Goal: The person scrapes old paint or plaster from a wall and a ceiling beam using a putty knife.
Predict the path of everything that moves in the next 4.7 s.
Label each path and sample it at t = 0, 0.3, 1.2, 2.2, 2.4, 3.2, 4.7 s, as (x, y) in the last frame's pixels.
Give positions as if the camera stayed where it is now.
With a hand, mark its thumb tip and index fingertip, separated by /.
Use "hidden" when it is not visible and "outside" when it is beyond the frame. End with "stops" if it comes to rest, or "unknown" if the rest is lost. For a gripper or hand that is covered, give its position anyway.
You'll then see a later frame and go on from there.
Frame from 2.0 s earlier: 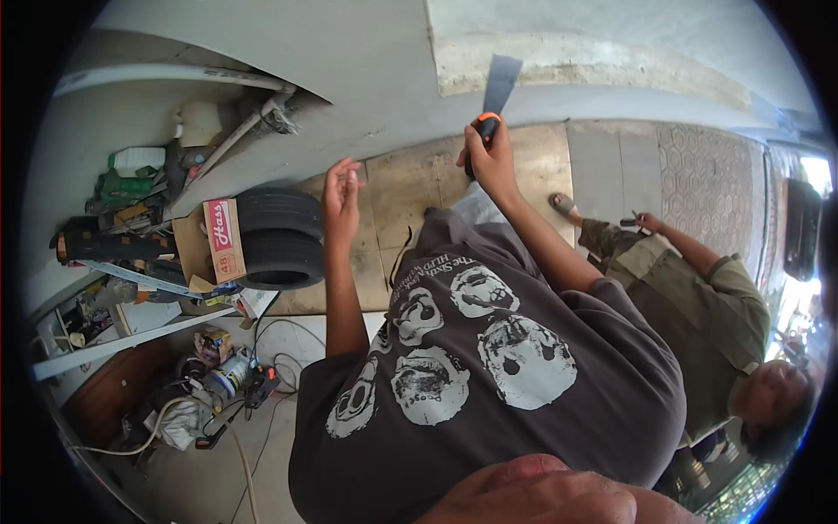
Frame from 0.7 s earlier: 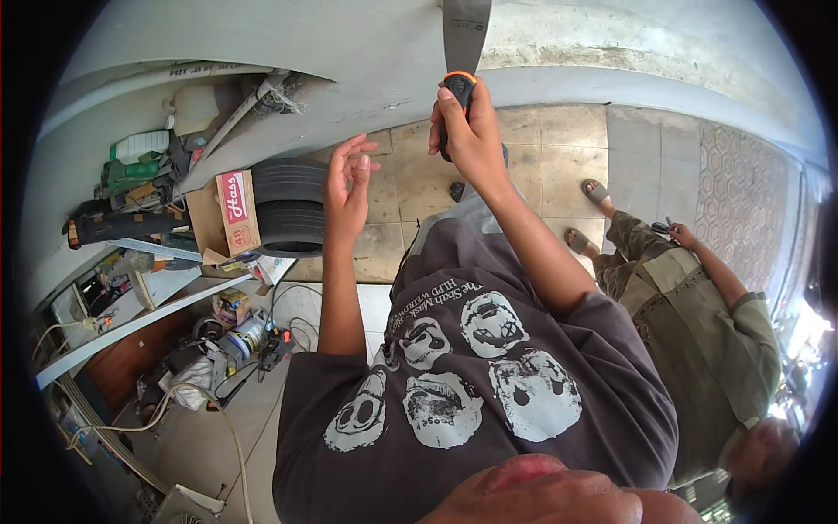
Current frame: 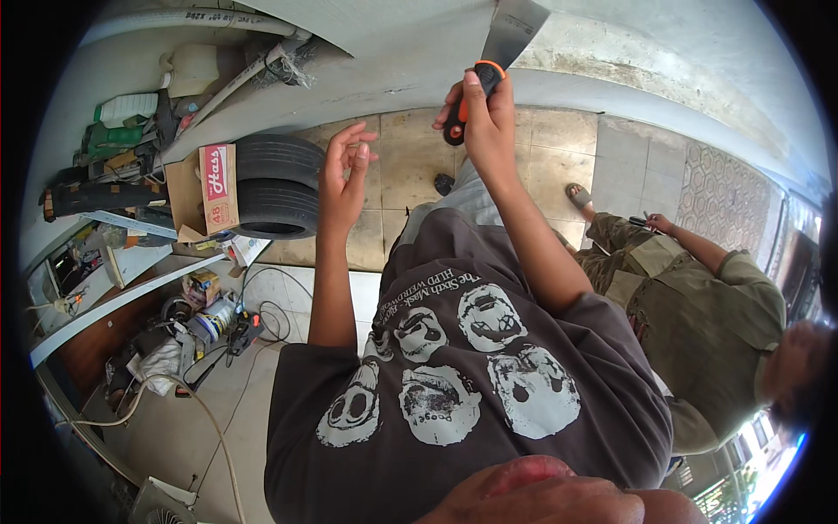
putty knife with black and orange handle: (491, 65) (487, 62) (501, 72) (526, 51) (511, 52) (525, 56) (603, 1)
left hand: (364, 145)/(363, 125) (354, 150)/(354, 131) (352, 146)/(353, 127) (306, 162)/(303, 143) (309, 147)/(305, 130) (317, 144)/(312, 126) (460, 8)/outside
right hand: (484, 73)/(482, 78) (474, 68)/(474, 75) (484, 76)/(477, 82) (520, 61)/(519, 67) (503, 63)/(513, 64) (511, 62)/(517, 71) outside

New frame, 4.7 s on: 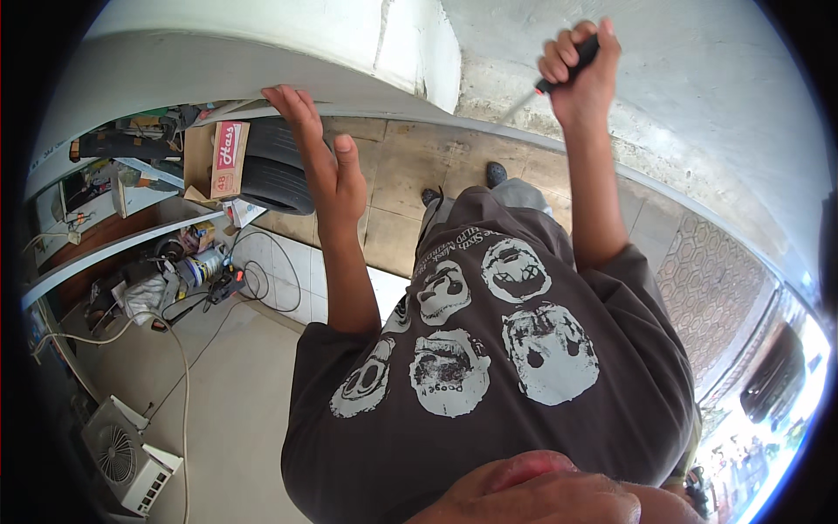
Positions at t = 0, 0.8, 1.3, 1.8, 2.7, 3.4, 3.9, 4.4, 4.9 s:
putty knife with black and orange handle: (542, 88) (449, 30) (444, 37) (471, 48) (459, 90) (521, 114) (455, 79) (421, 66) (395, 15)
right hand: (607, 26)/(577, 36) outside outside (447, 52)/(452, 47) (443, 98)/(446, 84) (549, 134)/(539, 119) (461, 105)/(457, 100) (416, 74)/(419, 65) (397, 39)/(405, 33)

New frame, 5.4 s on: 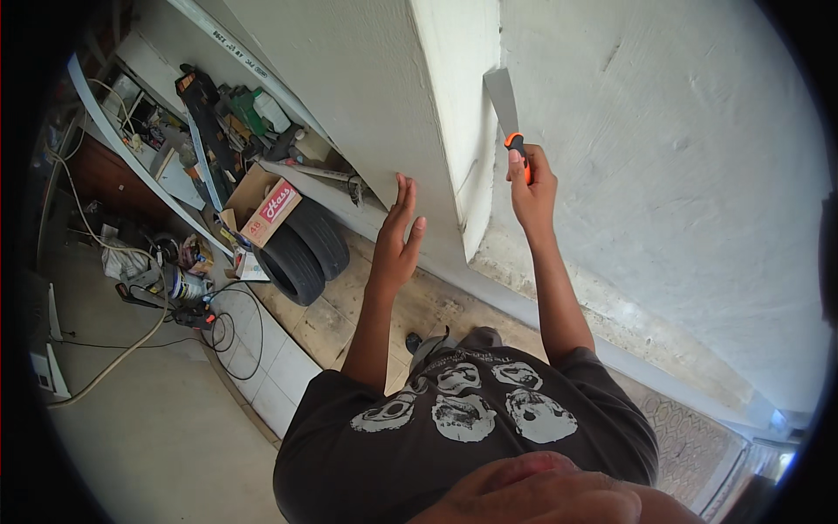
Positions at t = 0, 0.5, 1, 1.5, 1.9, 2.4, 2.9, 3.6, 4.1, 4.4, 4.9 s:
putty knife with black and orange handle: (513, 136) (654, 107) hidden hidden hidden hidden (518, 156) outside (584, 32) (568, 41) (533, 281)
left hand: (423, 217)/(411, 180) (426, 216)/(414, 179) (425, 220)/(411, 182) (430, 221)/(415, 182) (432, 221)/(415, 183) (431, 221)/(415, 184) (429, 223)/(411, 184) (442, 224)/(419, 185) unknown
right hand: (515, 149)/(515, 154) (694, 91)/(707, 80) unknown

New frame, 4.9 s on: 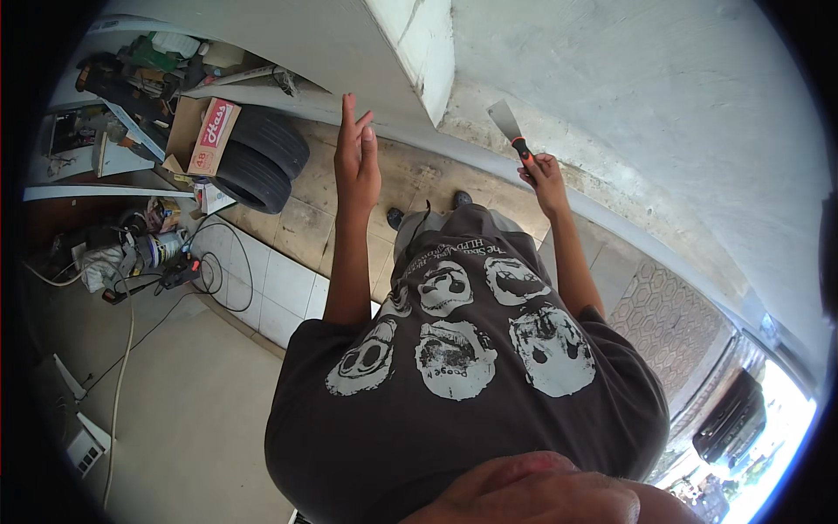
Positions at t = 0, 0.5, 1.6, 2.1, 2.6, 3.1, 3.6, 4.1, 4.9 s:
putty knife with black and orange handle: (517, 141) (513, 195) (504, 113) (468, 127) (412, 106) (422, 85) (434, 74) (440, 88) (451, 87)
left hand: (367, 126)/(342, 94) (391, 138)/(374, 104) (386, 102)/(325, 61) (373, 67)/(306, 18) (368, 72)/(309, 19) (363, 72)/(308, 20) (350, 74)/(304, 23) (353, 73)/(302, 25) (340, 73)/(298, 26)
right hand: (529, 160)/(534, 157) (527, 212)/(529, 207) (507, 150)/(519, 127) (469, 151)/(462, 146) (409, 107)/(410, 121) (428, 75)/(422, 102) (434, 69)/(429, 110) (438, 94)/(433, 119) (445, 89)/(441, 111)

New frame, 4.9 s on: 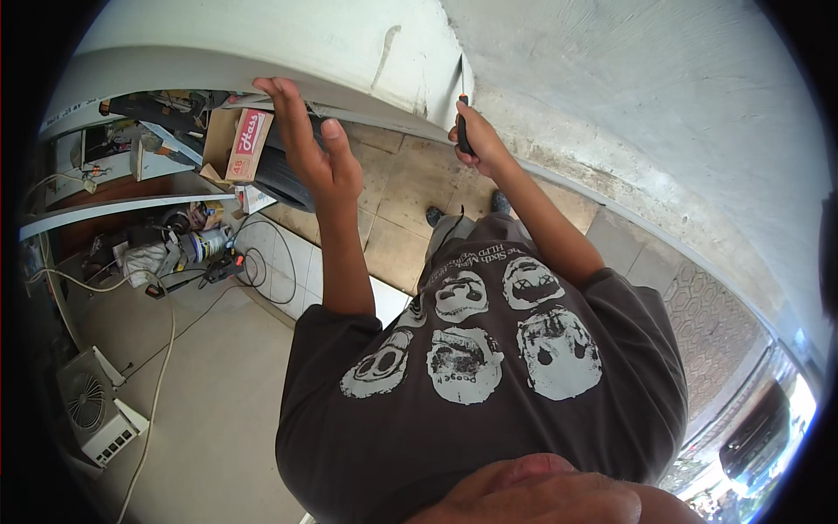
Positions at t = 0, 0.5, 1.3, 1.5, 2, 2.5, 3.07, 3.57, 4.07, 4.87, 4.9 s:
putty knife with black and orange handle: (463, 100) (449, 86) (419, 87) (407, 92) (392, 124) (435, 56) (640, 204) (602, 208) (689, 124) (673, 121) (672, 121)
right hand: (457, 103)/(456, 125) (440, 92)/(438, 113) (409, 110)/(411, 139) (397, 97)/(402, 146) (381, 120)/(379, 162) (438, 66)/(429, 102) (654, 221)/(674, 214) (606, 202)/(625, 193) (702, 135)/(721, 123) (678, 132)/(701, 121) (684, 131)/(706, 121)

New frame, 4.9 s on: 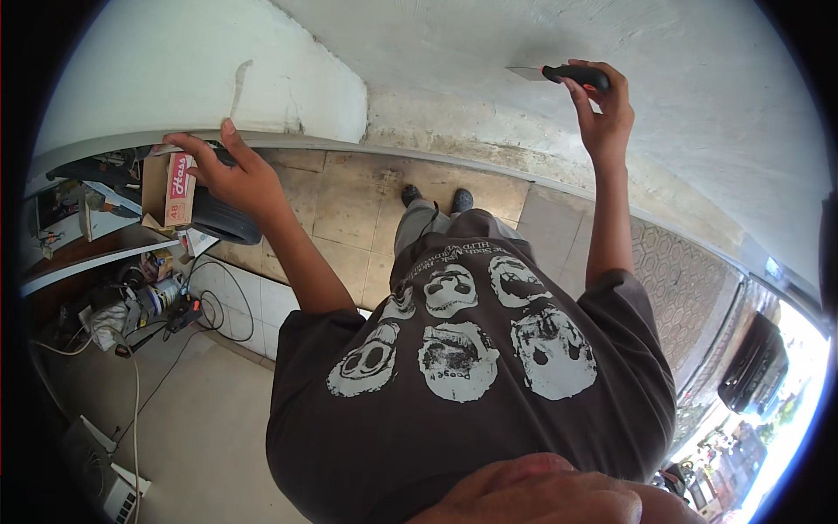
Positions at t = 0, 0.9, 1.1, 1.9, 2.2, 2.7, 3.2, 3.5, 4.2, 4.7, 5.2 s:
putty knife with black and orange handle: (550, 73) (554, 70) (546, 71) (583, 65) (576, 73) (566, 78) (531, 77) (525, 76) (539, 126) (487, 157) (418, 67)
right hand: (566, 79)/(589, 63) (610, 50)/(580, 72) (594, 54)/(568, 78) (640, 60)/(605, 76) (647, 75)/(607, 88) (635, 106)/(590, 104) (571, 81)/(549, 91) (565, 69)/(545, 81) (530, 129)/(529, 112) (489, 186)/(491, 164) (430, 84)/(433, 74)

